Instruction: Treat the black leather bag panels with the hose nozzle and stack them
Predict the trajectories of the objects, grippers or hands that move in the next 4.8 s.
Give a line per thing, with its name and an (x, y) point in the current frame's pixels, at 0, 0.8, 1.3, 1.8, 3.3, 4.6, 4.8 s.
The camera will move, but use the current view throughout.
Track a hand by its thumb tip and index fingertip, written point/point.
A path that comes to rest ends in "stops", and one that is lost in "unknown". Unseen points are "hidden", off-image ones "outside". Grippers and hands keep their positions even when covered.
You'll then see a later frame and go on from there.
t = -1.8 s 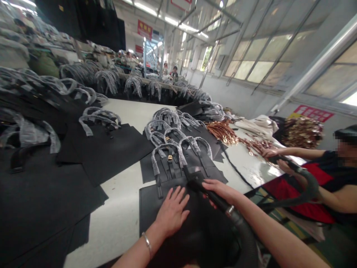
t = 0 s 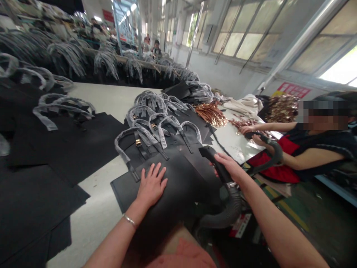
black hose nozzle: (216, 164) (229, 186) (184, 181) (177, 177) (165, 195) (173, 199) (172, 189)
black leather bag panel with gold clasp: (165, 190) (163, 196) (159, 199) (152, 192) (156, 222) (157, 226) (158, 223)
left hand: (166, 180)/(166, 169) (166, 183)/(166, 172) (146, 167)/(151, 161) (134, 155)/(139, 158) (141, 189)/(145, 194) (145, 188)/(148, 193) (148, 188)/(151, 190)
right hand: (214, 156)/(211, 155) (226, 179)/(222, 172) (187, 187)/(186, 174) (179, 183)/(180, 172) (164, 195)/(161, 180) (173, 201)/(170, 182) (171, 198)/(170, 174)

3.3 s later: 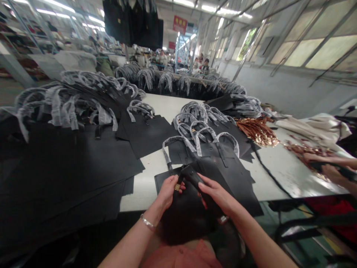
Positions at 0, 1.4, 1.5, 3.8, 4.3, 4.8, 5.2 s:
black hose nozzle: (200, 186) (205, 193) (205, 185) hidden hidden (200, 167) (202, 167)
black leather bag panel with gold clasp: (187, 207) (188, 210) (189, 207) hidden hidden (185, 179) (188, 199)
right hand: (200, 184)/(197, 174) (206, 192)/(204, 180) (204, 191)/(205, 172) unknown

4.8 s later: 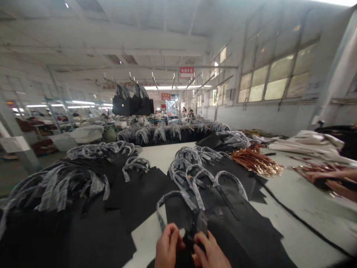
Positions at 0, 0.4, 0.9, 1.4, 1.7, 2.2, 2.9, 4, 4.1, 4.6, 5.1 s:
black hose nozzle: (201, 227) (202, 227) (201, 226) (200, 226) (201, 228) (224, 250) outside outside outside outside outside
black leather bag panel with gold clasp: (185, 253) outside outside outside outside outside outside outside outside outside outside
left hand: (177, 226)/(179, 234) (189, 240)/(192, 240) (184, 235)/(185, 241) (188, 241)/(190, 244) (190, 245)/(196, 248) (199, 248)/(197, 247) (200, 257)/(199, 244) (192, 237)/(194, 226) (201, 235)/(198, 227) (189, 201)/(190, 215) (153, 230)/(150, 241)
right hand: (198, 243)/(194, 243) (196, 244)/(194, 244) (196, 243)/(194, 243) (195, 242)/(193, 243) (199, 245)/(194, 238) (226, 260)/(223, 234) outside/(210, 248) outside/(253, 266) outside outside outside

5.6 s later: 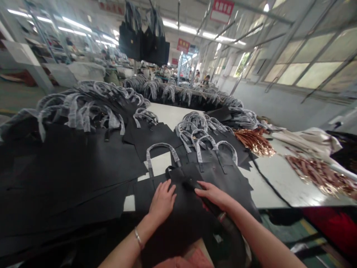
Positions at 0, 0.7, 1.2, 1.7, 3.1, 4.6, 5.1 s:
black hose nozzle: (202, 195) (193, 177) (184, 185) (195, 176) (163, 178) hidden (220, 181)
black leather bag panel with gold clasp: (176, 212) (174, 206) (174, 208) (177, 207) (165, 204) (166, 145) (150, 133)
left hand: (174, 193)/(176, 186) (174, 193)/(178, 186) (175, 201)/(179, 199) (174, 200)/(178, 199) (178, 212)/(184, 209) (159, 120)/(153, 118) (168, 150)/(169, 146)
right hand: (196, 190)/(193, 186) (188, 169)/(188, 167) (177, 183)/(177, 184) (188, 171)/(188, 172) (157, 174)/(157, 169) unknown

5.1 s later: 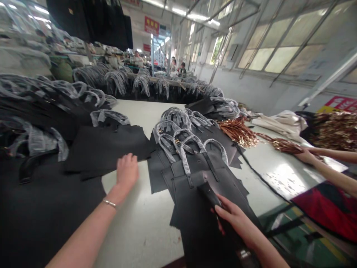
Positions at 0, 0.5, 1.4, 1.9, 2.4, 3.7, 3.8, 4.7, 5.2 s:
black hose nozzle: (215, 205) (208, 194) (194, 210) (180, 202) (198, 223) (192, 216) (193, 220) (189, 233) (187, 241)
black leather bag panel with wrapped handle: (212, 220) (211, 222) (207, 238) (200, 237) (204, 234) (201, 240) (200, 243) (199, 243) (198, 250)
left hand: (143, 169)/(144, 162) (191, 211)/(194, 202) (186, 233)/(192, 219) (186, 231)/(191, 218) (186, 237)/(191, 228) (156, 210)/(158, 214) (173, 235)/(175, 236) (180, 258)/(181, 237) (175, 259)/(181, 249)
right hand: (215, 204)/(213, 193) (199, 183)/(200, 187) (183, 202)/(183, 205) (173, 194)/(172, 191) (185, 219)/(181, 216) (188, 217)/(186, 201) (188, 222)/(184, 205) unknown

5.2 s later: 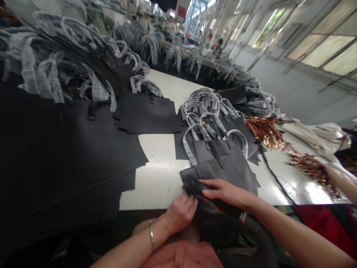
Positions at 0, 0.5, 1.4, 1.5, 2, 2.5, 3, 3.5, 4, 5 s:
black hose nozzle: (209, 195) (206, 195) (205, 180) (210, 172) (226, 188) (223, 181) (228, 169) (230, 166) (235, 179) (249, 184)
black leather bag panel with wrapped handle: (213, 205) (213, 204) (202, 206) (200, 206) (203, 205) (201, 202) (199, 198) (203, 193) (201, 193) (205, 192)
left hand: (193, 205)/(197, 201) (193, 203)/(195, 203) (188, 199)/(197, 190) (186, 199)/(195, 190) (200, 198)/(205, 186) (199, 196)/(204, 185) (195, 175)/(193, 164) (194, 175)/(197, 166) (194, 175)/(198, 165) (205, 163)/(208, 154)
right hand: (201, 192)/(195, 183) (200, 192)/(194, 182) (199, 172)/(195, 169) (204, 164)/(200, 158) (219, 177)/(213, 176) (222, 172)/(217, 173) (226, 161)/(222, 159) (227, 154)/(225, 158) (232, 170)/(225, 169) (246, 176)/(238, 170)

